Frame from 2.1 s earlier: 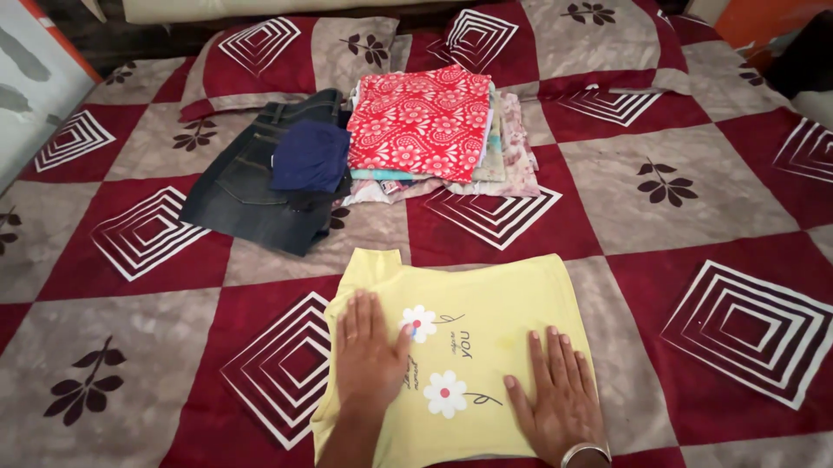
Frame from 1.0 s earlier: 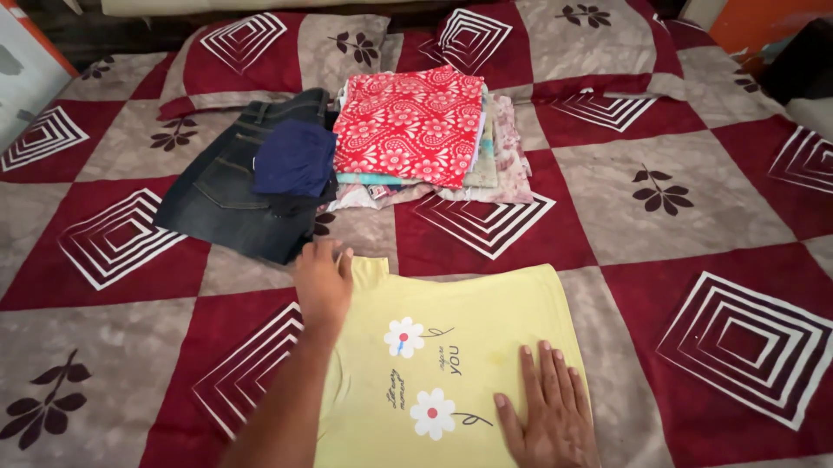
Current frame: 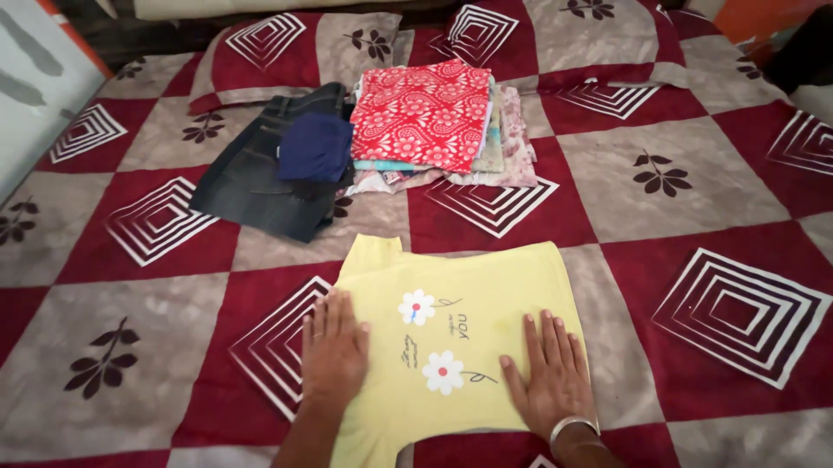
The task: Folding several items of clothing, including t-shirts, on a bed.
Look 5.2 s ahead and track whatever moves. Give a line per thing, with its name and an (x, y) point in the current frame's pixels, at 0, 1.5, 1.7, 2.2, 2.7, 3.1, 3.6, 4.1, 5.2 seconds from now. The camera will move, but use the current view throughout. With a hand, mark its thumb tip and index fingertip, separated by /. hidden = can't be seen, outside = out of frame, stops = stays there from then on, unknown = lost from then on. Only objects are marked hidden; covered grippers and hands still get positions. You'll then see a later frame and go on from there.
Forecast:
yellow t-shirt with daisy print: (449, 341) (452, 351) (448, 354) (455, 354) (455, 356) (453, 359) (456, 358) (454, 358) (463, 352)
left hand: (365, 326)/(346, 292) (324, 410)/(308, 415) (329, 397)/(313, 413) (328, 398)/(308, 405) (340, 413)/(317, 417) (342, 430)/(330, 430) (327, 414)/(317, 418) (329, 415)/(309, 413) (322, 414)/(309, 411)
right hand: (506, 358)/(534, 313) outside/(386, 433) outside outside outside outside outside (335, 419)/(361, 381) outside/(340, 426)

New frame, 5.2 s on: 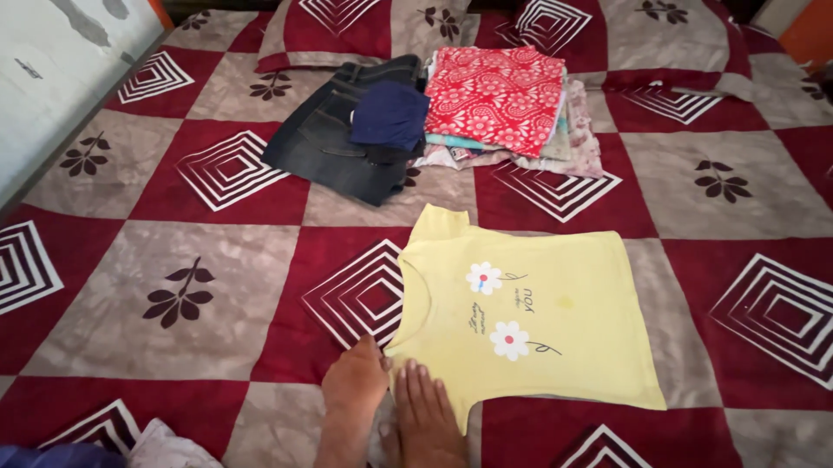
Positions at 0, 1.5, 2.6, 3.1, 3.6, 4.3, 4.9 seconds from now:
yellow t-shirt with daisy print: (523, 316) (510, 303) (548, 317) (521, 310) (524, 309) (521, 314) (528, 314)
left hand: (386, 357)/(373, 354) (411, 365)/(402, 373) (409, 211)/(414, 206) (417, 312)/(393, 300) (416, 348)/(413, 354) (424, 387)/(413, 400) (429, 362)/(428, 365)
right hand: (389, 417)/(407, 368) (622, 352)/(627, 361) (725, 243)/(688, 238) (638, 299)/(657, 305) (636, 356)/(633, 368) (641, 397)/(644, 390) (666, 392)/(648, 390)

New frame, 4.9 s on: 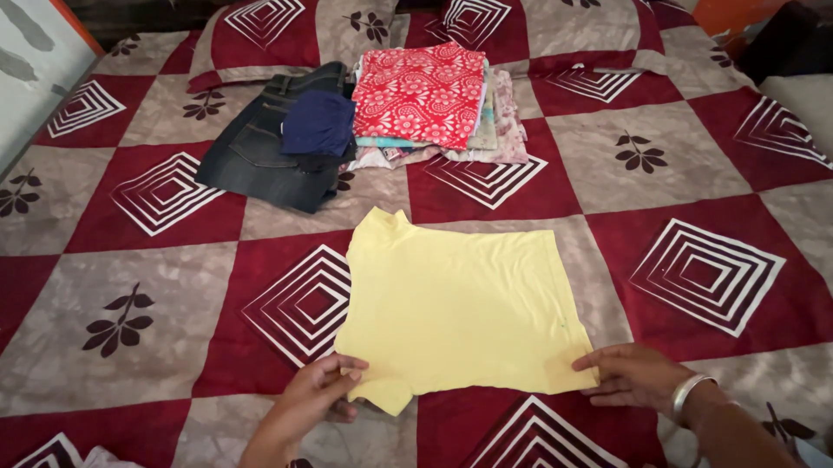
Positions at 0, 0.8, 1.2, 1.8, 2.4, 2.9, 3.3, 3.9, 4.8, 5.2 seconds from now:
yellow t-shirt with daisy print: (458, 309) (456, 292) stops
left hand: (360, 369)/(364, 372) (355, 322)/(341, 313) (361, 340)/(343, 341) (366, 329)/(351, 327) (363, 331)/(344, 321) (355, 333)/(345, 334) (352, 333)/(334, 323) (411, 360)/(390, 317) (414, 356)/(397, 313) (418, 356)/(397, 311)
right hand: (594, 369)/(580, 369) (582, 339)/(587, 353) (573, 336)/(584, 341) (566, 333)/(574, 343) (569, 336)/(575, 336) (570, 332)/(580, 341) (574, 328)/(589, 330) (416, 388)/(432, 338) (477, 370)/(488, 326) (497, 350)/(524, 306)

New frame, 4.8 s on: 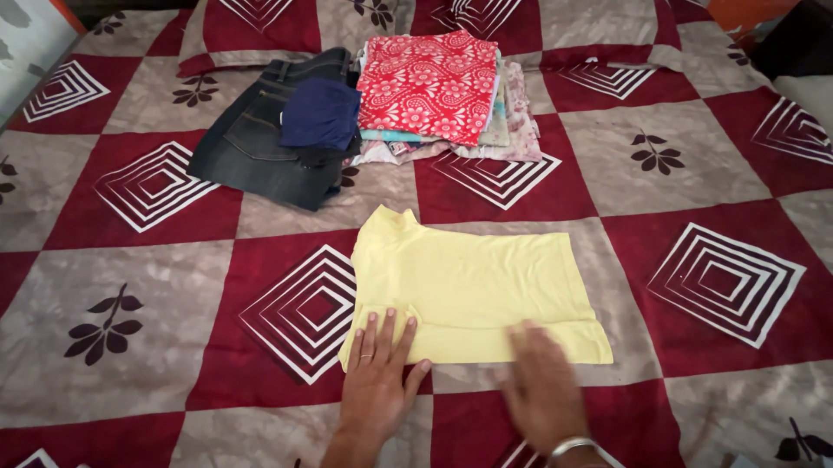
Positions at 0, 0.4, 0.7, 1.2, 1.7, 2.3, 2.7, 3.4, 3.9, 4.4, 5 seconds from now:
left hand: (428, 363)/(411, 317) (433, 363)/(410, 316) (424, 359)/(399, 314) (393, 350)/(361, 306) (381, 341)/(353, 306) (430, 314)/(412, 277) (422, 277)/(412, 253) (392, 224)/(395, 200) (400, 248)/(402, 237) (381, 295)/(389, 285) (395, 294)/(400, 279)
right hand: (493, 377)/(504, 331) (514, 357)/(542, 312) (513, 355)/(536, 312) (383, 388)/(392, 331) (531, 303)/(544, 263) (487, 299)/(498, 260) (555, 260)/(566, 226) (559, 241)/(566, 231) (573, 247)/(574, 240) (583, 280)/(570, 264) (507, 288)/(511, 251)

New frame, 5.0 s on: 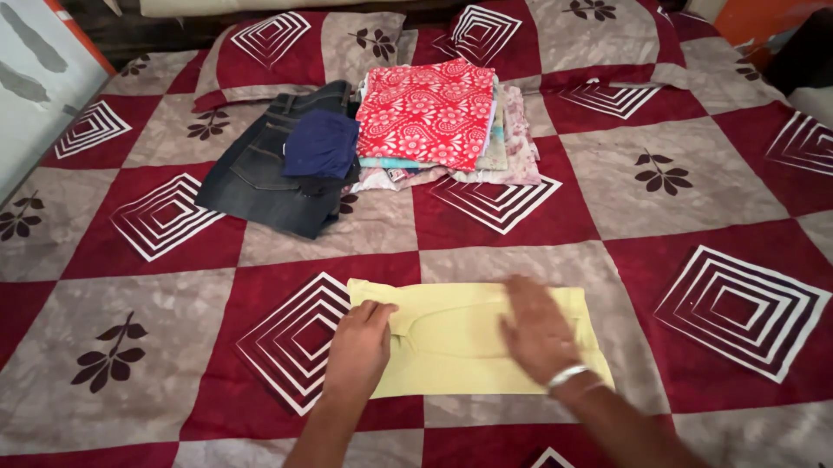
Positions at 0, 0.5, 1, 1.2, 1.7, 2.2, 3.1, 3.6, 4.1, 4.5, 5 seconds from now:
left hand: (387, 324)/(393, 309) (405, 333)/(395, 294) (436, 337)/(426, 308) (408, 331)/(413, 316) (409, 333)/(411, 319) (403, 321)/(402, 297) (371, 276)/(364, 271) (369, 287)/(364, 268) (377, 334)/(368, 301) (387, 340)/(367, 300) (388, 341)/(364, 301)
right hand: (504, 318)/(508, 279) (492, 335)/(516, 288) (577, 317)/(572, 305) (586, 317)/(573, 305) (571, 322)/(568, 301) (473, 336)/(494, 293) (537, 324)/(572, 287) (538, 324)/(572, 287) (538, 322)/(572, 286) (504, 315)/(538, 277) (461, 335)/(485, 291)

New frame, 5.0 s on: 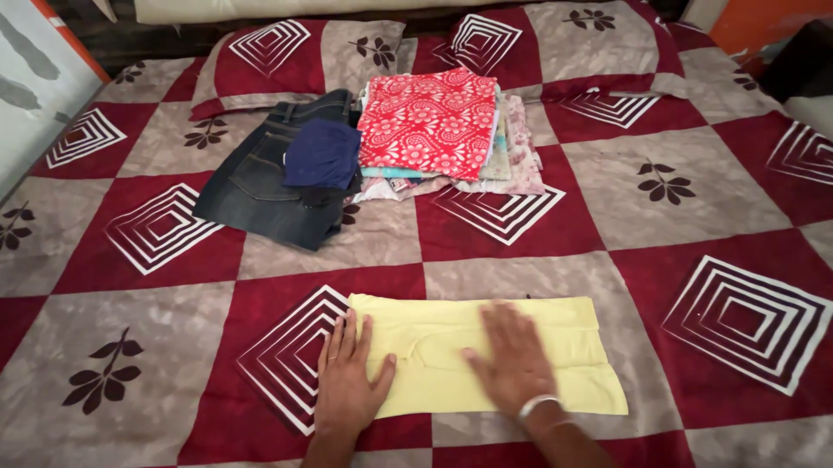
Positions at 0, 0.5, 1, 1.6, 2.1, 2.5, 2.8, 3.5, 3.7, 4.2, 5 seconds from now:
yellow t-shirt with daisy print: (476, 355) (476, 353) (476, 353) (472, 353) (445, 354) (435, 354) (433, 353) (437, 351) (440, 351) (436, 355) (434, 356)
left hand: (391, 356)/(366, 315) (390, 355)/(365, 315) (391, 354)/(365, 314) (391, 355)/(364, 315) (391, 356)/(366, 316) (390, 357)/(364, 317) (390, 356)/(364, 316) (416, 321)/(401, 301) (473, 307)/(453, 297) (461, 299)/(449, 300) (466, 342)/(463, 306)
right hand: (465, 350)/(489, 304) (584, 306)/(600, 323) (579, 316)/(599, 327) (574, 315)/(590, 313) (495, 313)/(509, 308) (444, 326)/(468, 325) (461, 319)/(487, 280) (459, 419)/(472, 375) (463, 417)/(471, 391) (465, 421)/(464, 407) (468, 332)/(482, 301)

